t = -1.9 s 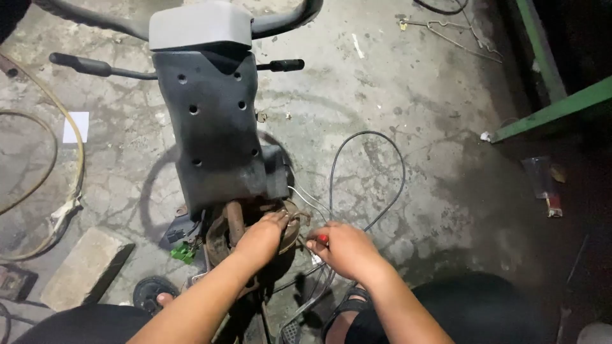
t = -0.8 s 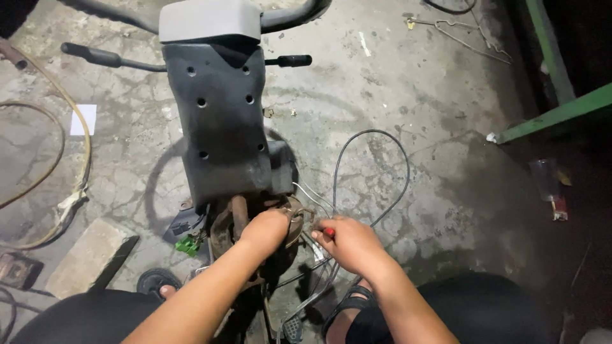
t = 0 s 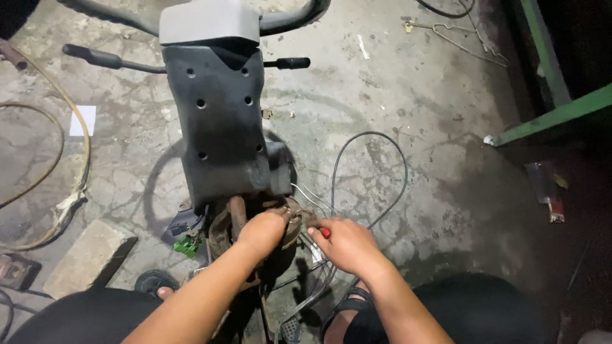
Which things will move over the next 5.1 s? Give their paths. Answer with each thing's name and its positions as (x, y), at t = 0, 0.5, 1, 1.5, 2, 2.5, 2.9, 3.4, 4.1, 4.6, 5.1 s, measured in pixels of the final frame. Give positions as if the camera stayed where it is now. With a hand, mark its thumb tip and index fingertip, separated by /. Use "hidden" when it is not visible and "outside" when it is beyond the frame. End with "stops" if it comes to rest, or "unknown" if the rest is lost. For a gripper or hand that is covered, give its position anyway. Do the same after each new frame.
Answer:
left hand: (274, 225)/(287, 216) (275, 226)/(285, 218) (275, 224)/(285, 218) (286, 243)/(291, 232) (288, 231)/(290, 232) (273, 222)/(276, 226) (276, 222)/(279, 227) (276, 218)/(284, 216) (275, 225)/(286, 219) (274, 217)/(280, 217) (271, 221)/(275, 222)

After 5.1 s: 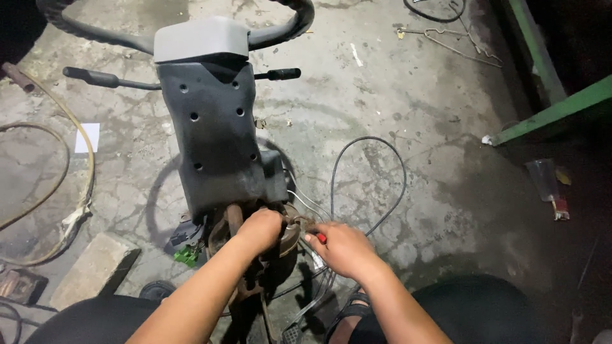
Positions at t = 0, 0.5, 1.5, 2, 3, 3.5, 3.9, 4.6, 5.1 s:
steering column assembly with wheel and pedals: (223, 167) (224, 167) (229, 174) stops
red-handled wire brush: (319, 236) (319, 234) (316, 238) (308, 253) (295, 263) stops
left hand: (270, 228)/(275, 229) (272, 232)/(274, 235) (268, 264)/(292, 245) (213, 295)/(236, 259) (225, 279)/(232, 260) (223, 274)/(234, 254) (231, 265)/(236, 250) (228, 253)/(230, 251) (230, 261)/(235, 256)
right hand: (310, 236)/(313, 235) (309, 235)/(315, 233) (300, 240)/(305, 234) (289, 261)/(298, 241) (280, 270)/(287, 260) stops

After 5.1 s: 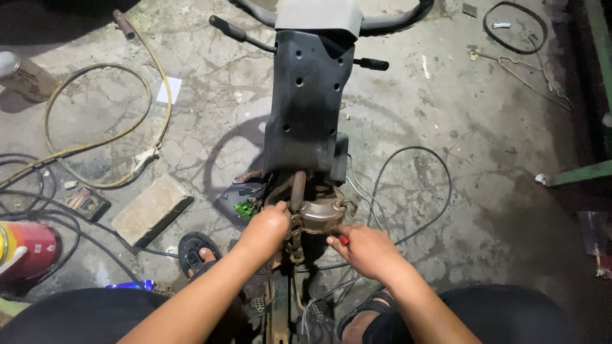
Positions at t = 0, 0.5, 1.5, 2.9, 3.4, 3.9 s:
left hand: (277, 225)/(282, 222) (272, 229)/(280, 223) (281, 219)/(283, 219) (277, 222)/(279, 225) (271, 225)/(280, 217) (299, 244)/(303, 239)

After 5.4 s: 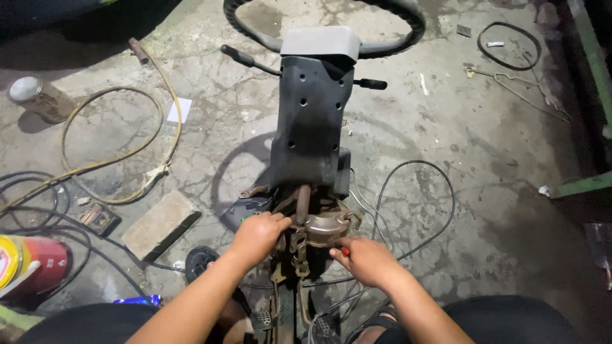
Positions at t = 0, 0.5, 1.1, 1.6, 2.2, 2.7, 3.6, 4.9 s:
red-handled wire brush: (344, 251) (328, 243) (319, 243) (316, 247) (303, 279) (304, 257) (330, 269) (330, 264)
left hand: (266, 235)/(288, 222) (239, 259)/(261, 248) (261, 277)/(259, 237) (247, 264)/(256, 262) (250, 256)/(258, 256) (256, 242)/(269, 227) (269, 239)/(288, 220) (271, 255)/(296, 227)
right hand: (328, 251)/(337, 248) (309, 244)/(309, 240) (300, 246)/(309, 230) (297, 249)/(302, 235) (292, 283)/(294, 279) (303, 263)/(306, 255) (321, 274)/(322, 271) (320, 268)/(324, 270)

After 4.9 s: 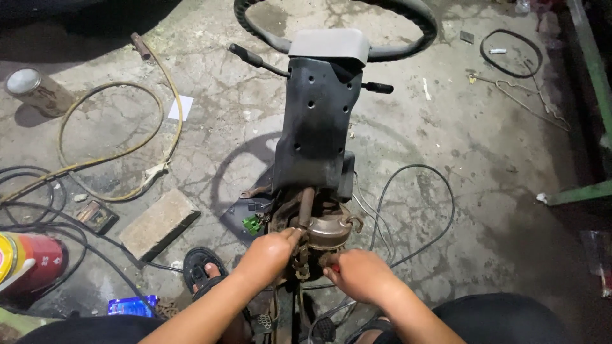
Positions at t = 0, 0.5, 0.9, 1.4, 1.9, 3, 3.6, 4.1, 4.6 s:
red-handled wire brush: (334, 266) (336, 266) (353, 236) (338, 265) (330, 290) (250, 235) (271, 239) (273, 234) (268, 228)
folded piece of brown sandpaper: (298, 232) (313, 257) (312, 259) (307, 268) (299, 302) (325, 221) (322, 221) hidden hidden
left hand: (273, 255)/(300, 227) (299, 269)/(319, 265) (303, 267)/(314, 247) (294, 235)/(309, 223) (308, 296)/(321, 289) (268, 236)/(271, 224) (284, 236)/(286, 225) (285, 231)/(286, 221) (281, 223)/(285, 216)
right hand: (324, 270)/(327, 272) (326, 270)/(333, 269) (343, 236)/(343, 236) (322, 281)/(328, 277) (314, 310)/(320, 309) (335, 237)/(330, 213) (326, 231)/(306, 217) (330, 211)/(312, 190) (325, 231)/(302, 205)

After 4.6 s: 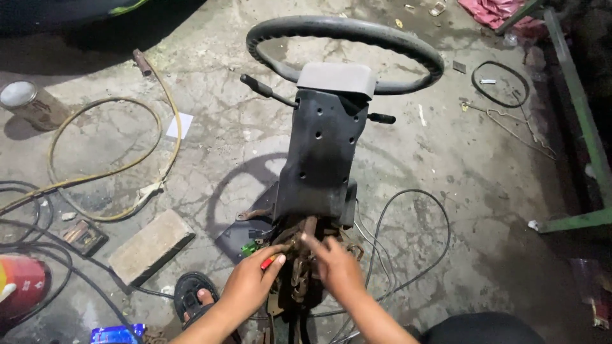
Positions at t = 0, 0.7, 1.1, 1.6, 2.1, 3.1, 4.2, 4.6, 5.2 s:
red-handled wire brush: (269, 261) (270, 274) (275, 274) (275, 274) (276, 277) (280, 285) stops
folded piece of brown sandpaper: hidden (318, 251) (319, 256) (315, 264) (315, 268) (314, 265) (317, 268) (316, 268) (307, 272)
left hand: (283, 256)/(286, 247) (285, 273)/(287, 261) (286, 274)/(287, 258) (286, 275)/(287, 259) (287, 278)/(286, 267) (287, 286)/(288, 270) (286, 287)/(290, 269) (287, 288)/(289, 271) (282, 286)/(279, 280)
right hand: (325, 261)/(302, 235) (313, 255)/(308, 246) (313, 259)/(310, 251) (309, 268)/(314, 253) (311, 274)/(313, 258) (312, 274)/(312, 260) (310, 271)/(309, 263) (309, 271)/(309, 264) (299, 281)/(305, 274)

